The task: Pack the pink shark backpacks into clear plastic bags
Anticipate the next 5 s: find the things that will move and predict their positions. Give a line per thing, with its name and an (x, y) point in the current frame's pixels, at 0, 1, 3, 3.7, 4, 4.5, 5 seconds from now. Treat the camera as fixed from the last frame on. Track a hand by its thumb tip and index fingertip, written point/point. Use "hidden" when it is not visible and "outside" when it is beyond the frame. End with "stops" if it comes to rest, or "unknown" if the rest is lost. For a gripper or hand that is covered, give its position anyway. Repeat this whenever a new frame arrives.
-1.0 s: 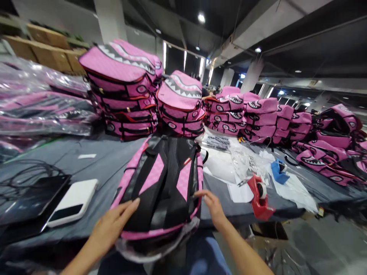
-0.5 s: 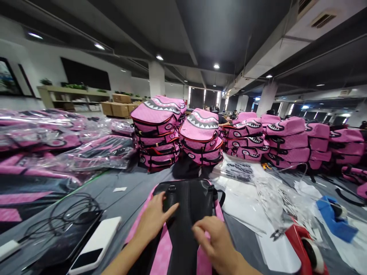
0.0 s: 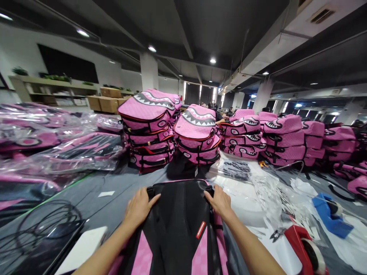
pink shark backpack: (175, 233) (177, 223) (174, 227) (172, 247) (175, 250) (173, 239) (175, 226)
left hand: (156, 190)/(147, 187) (202, 204)/(205, 203) (139, 222)/(148, 213) (159, 221)/(160, 211) (166, 208)/(166, 205) (191, 216)/(184, 202) (186, 214)/(190, 201)
right hand: (206, 191)/(211, 189) (207, 193)/(216, 192) (186, 190)/(191, 177) (196, 215)/(192, 204) (191, 208)/(192, 200) (189, 197)/(192, 191) (199, 191)/(195, 183)

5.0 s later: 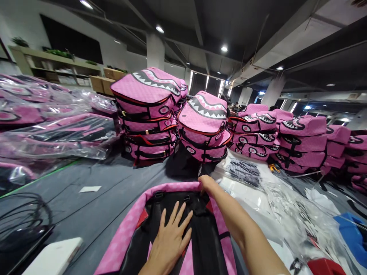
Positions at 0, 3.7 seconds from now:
pink shark backpack: (172, 237) (181, 224)
left hand: (187, 225)/(193, 208) (198, 247)/(198, 221)
right hand: (203, 195)/(198, 185) (242, 158)/(242, 165)

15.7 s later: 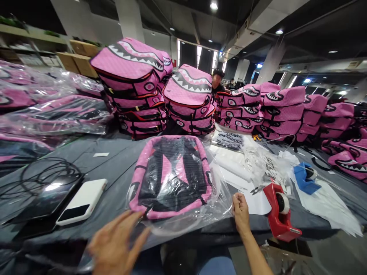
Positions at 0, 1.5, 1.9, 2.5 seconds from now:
clear plastic bag: (172, 195) hidden hidden (174, 184)
strip of clear tape: hidden hidden (291, 222) (239, 218)
right hand: (234, 196)/(234, 199) (303, 230)/(300, 236) (288, 215)/(288, 225) (235, 219)/(234, 227)

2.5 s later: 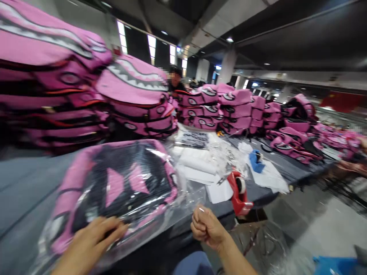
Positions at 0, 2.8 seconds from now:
pink shark backpack: (118, 189) (124, 186)
left hand: (125, 229)/(121, 237) (79, 246)/(79, 242)
right hand: (196, 211)/(198, 219) (135, 248)/(149, 242)

